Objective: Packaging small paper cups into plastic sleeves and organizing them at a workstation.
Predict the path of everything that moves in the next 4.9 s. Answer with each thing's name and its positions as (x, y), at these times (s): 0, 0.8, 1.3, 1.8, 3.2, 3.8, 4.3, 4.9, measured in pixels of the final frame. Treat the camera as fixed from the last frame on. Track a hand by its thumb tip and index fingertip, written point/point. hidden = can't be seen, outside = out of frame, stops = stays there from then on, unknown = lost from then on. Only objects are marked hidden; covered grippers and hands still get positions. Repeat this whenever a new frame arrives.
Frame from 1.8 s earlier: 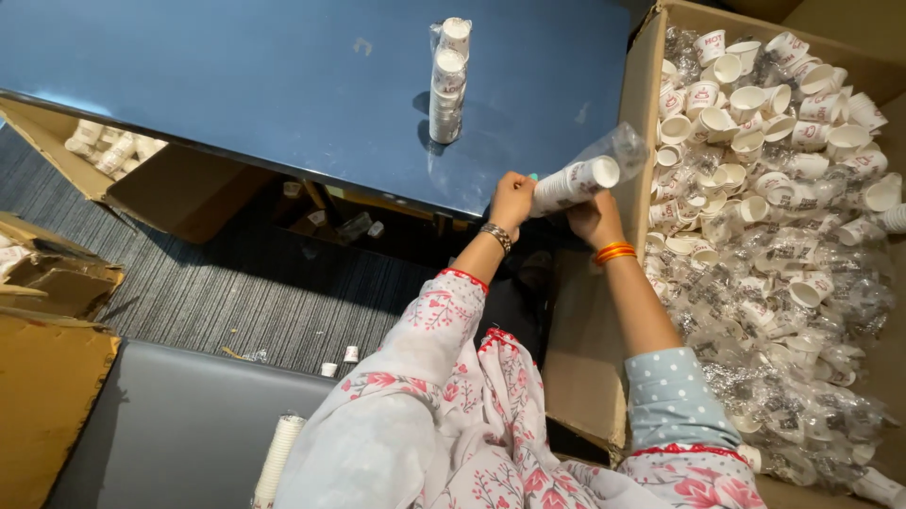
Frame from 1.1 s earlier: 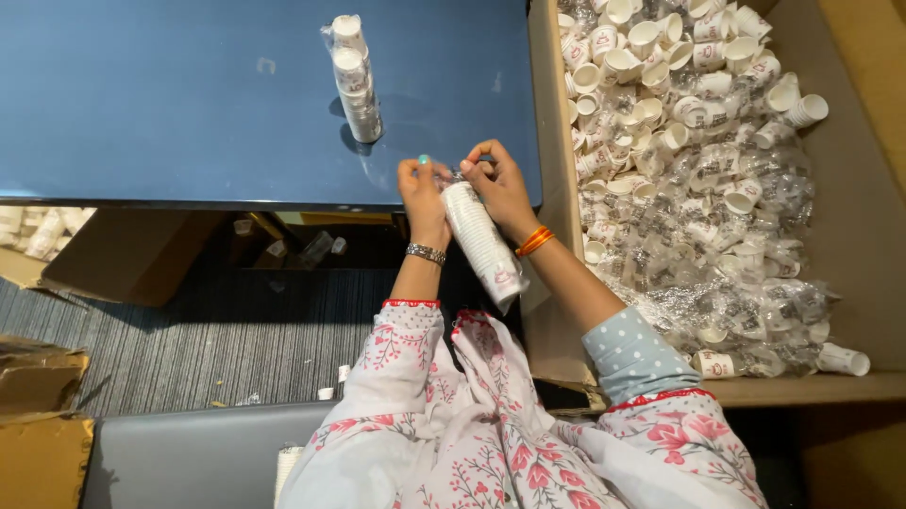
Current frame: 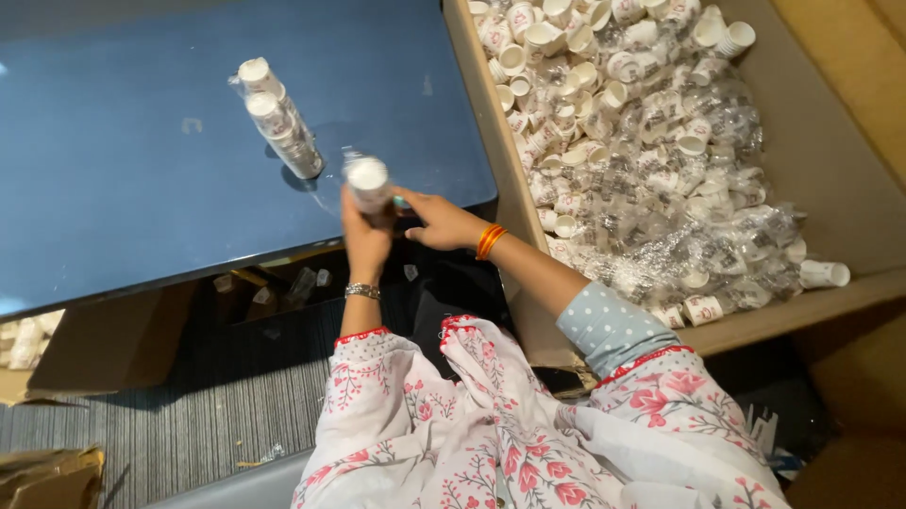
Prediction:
sleeved stack of paper cups: (369, 188) (275, 179) stops
left hand: (387, 205)/(351, 178) (586, 215)/(597, 194) (588, 188)/(597, 157) (502, 163)/(482, 151) (529, 211)/(502, 156) (531, 186)/(521, 138) (659, 191)/(684, 122) (628, 214)/(626, 196)
right hand: (406, 232)/(391, 194) (635, 195)/(628, 183) (613, 259)/(608, 241) (634, 358)/(645, 372) (517, 92)/(535, 84) (635, 235)/(618, 210) (681, 135)/(685, 127) (553, 253)/(550, 253)

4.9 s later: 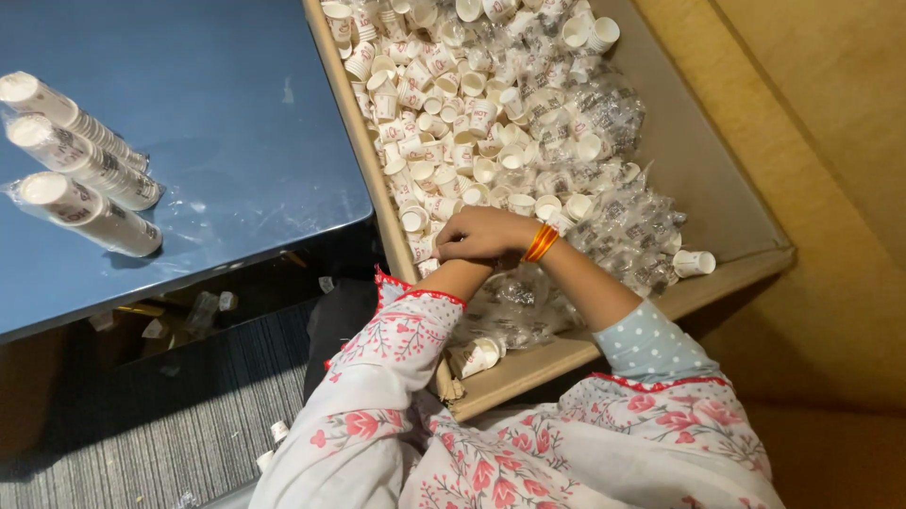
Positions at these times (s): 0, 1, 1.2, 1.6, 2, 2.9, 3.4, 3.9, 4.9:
stack of white paper cups: hidden (502, 164) (501, 167) (493, 164) (499, 151) (483, 145) (489, 139) (488, 141) (480, 144)
left hand: (515, 202)/(512, 183) (508, 177)/(489, 142) (503, 181)/(491, 143) (500, 178)/(477, 121) (504, 171)/(483, 122) (495, 161)/(466, 123) (506, 160)/(475, 96) (505, 149)/(475, 108) (502, 149)/(473, 99)
right hand: (442, 256)/(442, 255) (539, 242)/(537, 228) (512, 240)/(504, 221) (514, 146)/(513, 116) (518, 140)/(512, 113) (527, 118)/(527, 109) (500, 126)/(501, 111) (501, 260)/(490, 243) (496, 184)/(489, 171)

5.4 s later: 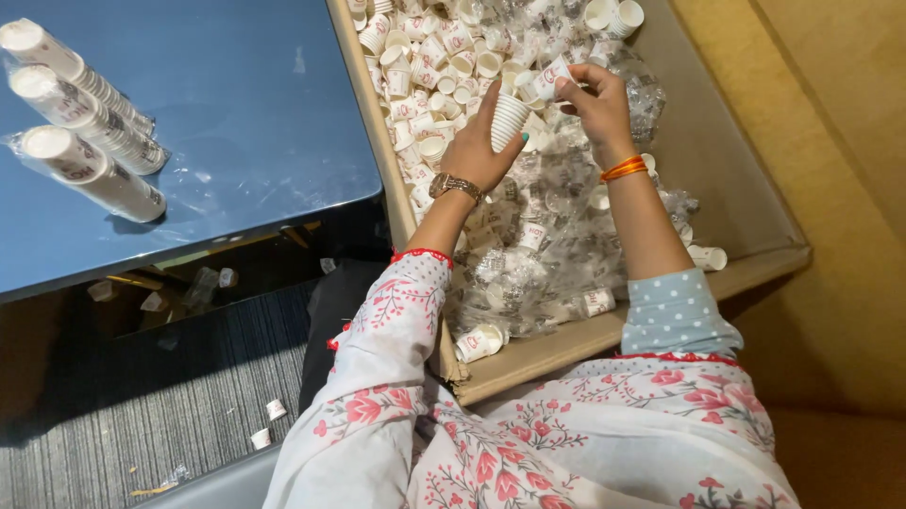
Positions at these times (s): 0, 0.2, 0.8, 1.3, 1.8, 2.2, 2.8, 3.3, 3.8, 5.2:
stack of white paper cups: (507, 122) (518, 128) (238, 137) (283, 150) stops
clear plastic sleeve: hidden hidden hidden hidden (562, 116) (596, 91) (517, 70) (544, 65) (440, 99) (252, 178)
white paper cup with red print: (552, 81) (525, 109) hidden hidden hidden hidden hidden hidden hidden hidden
left hand: (522, 138)/(493, 76) (527, 152)/(509, 79) (297, 144)/(297, 129) (319, 169)/(352, 128) (531, 114)/(502, 104) (543, 127)/(534, 115) (488, 88)/(481, 86) (519, 94)/(531, 102) (463, 143)/(467, 130) (331, 175)/(332, 172)
right hand: (559, 81)/(558, 72) (536, 107)/(531, 96) (541, 155)/(530, 150) (557, 145)/(549, 139) (574, 72)/(580, 59) (625, 40)/(636, 31) (537, 115)/(546, 124) (559, 91)/(557, 87) (474, 118)/(475, 103) (341, 178)/(328, 163)

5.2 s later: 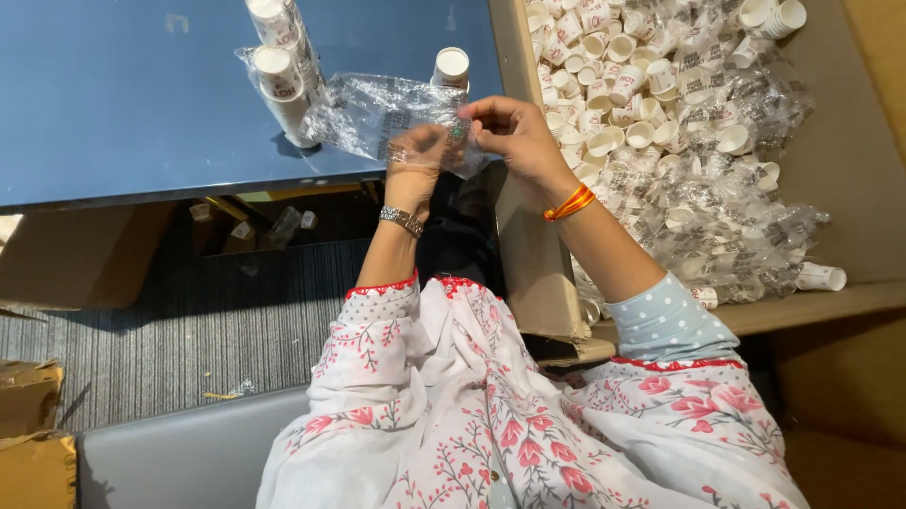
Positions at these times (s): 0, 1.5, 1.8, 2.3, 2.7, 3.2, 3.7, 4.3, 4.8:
stack of white paper cups: (450, 85) (457, 96) (427, 80) (437, 166) (439, 175) (382, 111) (355, 80) stops
clear plastic sleeve: (389, 120) (459, 77) (425, 64) (440, 167) (441, 178) (381, 104) (355, 80) stops
left hand: (452, 133)/(451, 131) (428, 114)/(416, 106) (405, 107)/(412, 123) (387, 100)/(385, 111) (410, 114)/(407, 123) (339, 133)/(309, 132) (309, 143)/(274, 136) (656, 93)/(647, 62) (634, 118)/(622, 96)
right hand: (469, 134)/(461, 118) (468, 122)/(469, 114) (450, 107)/(445, 99) (414, 116)/(409, 95) (419, 119)/(425, 86) (370, 148)/(372, 100) (353, 144)/(369, 111) (660, 110)/(660, 102) (606, 127)/(622, 92)

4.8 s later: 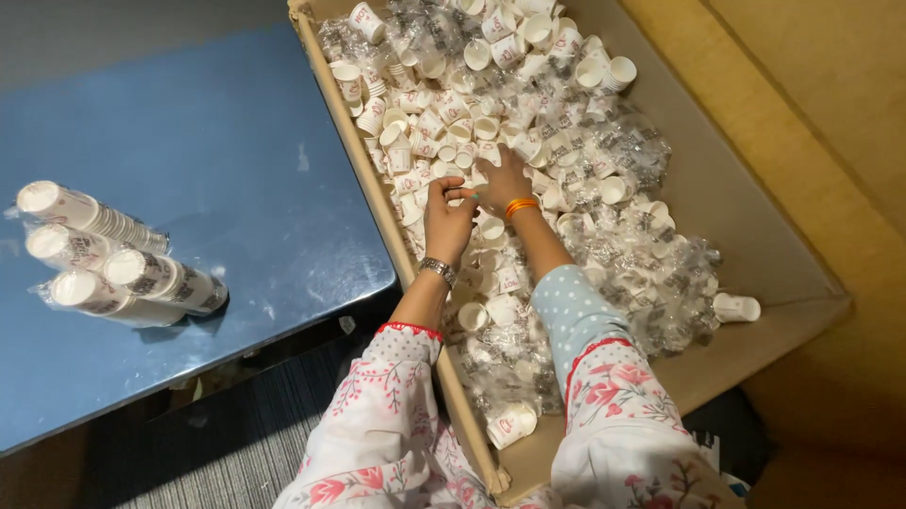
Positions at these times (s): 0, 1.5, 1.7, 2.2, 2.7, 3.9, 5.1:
left hand: (475, 197)/(460, 180) (493, 193)/(462, 145) (486, 193)/(455, 157) (481, 192)/(444, 165) (498, 209)/(460, 146) (489, 187)/(458, 157) (485, 197)/(459, 160)
right hand: (476, 193)/(479, 158) (495, 173)/(488, 155) (494, 158)/(486, 154) (495, 211)/(490, 198) (494, 172)/(486, 152) (499, 184)/(497, 183) (492, 177)/(486, 175)

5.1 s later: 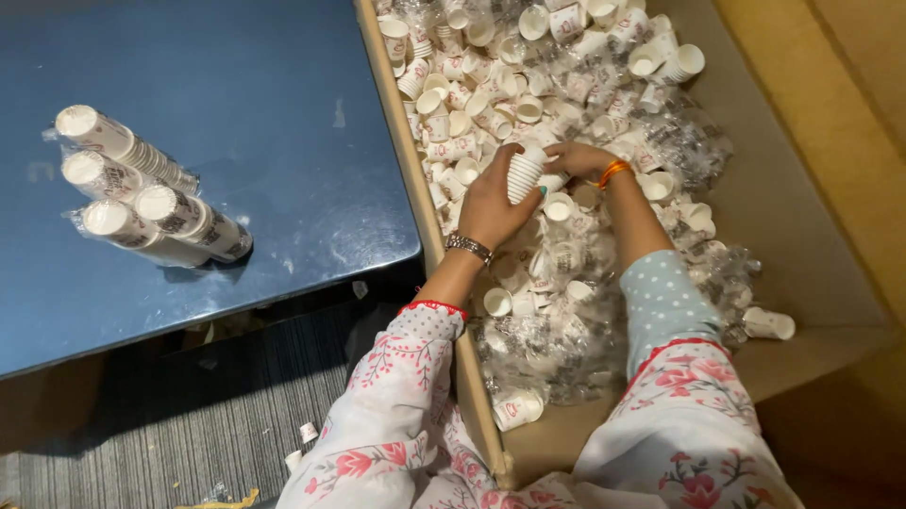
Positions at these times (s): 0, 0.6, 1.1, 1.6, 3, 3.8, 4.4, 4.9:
stack of white paper cups: (522, 175) (557, 249) (563, 233) (571, 210) (309, 257) stops
short stack of paper cups: (552, 180) (600, 254) (613, 225) hidden hidden hidden hidden hidden
white paper cup with red print: hidden hidden hidden hidden (294, 185) (264, 172) hidden hidden
left hand: (539, 190)/(518, 146) (560, 251)/(577, 175) (561, 249)/(572, 184) (560, 233)/(565, 157) (310, 189)/(251, 150) (266, 170)/(208, 145) (526, 259)/(526, 229) (532, 255)/(525, 227)
right hand: (541, 167)/(533, 164) (603, 213)/(595, 208) (606, 198)/(594, 201) (626, 161)/(603, 151) (557, 282)/(552, 257) (558, 273)/(555, 249) (569, 253)/(559, 247) (562, 236)/(546, 218)

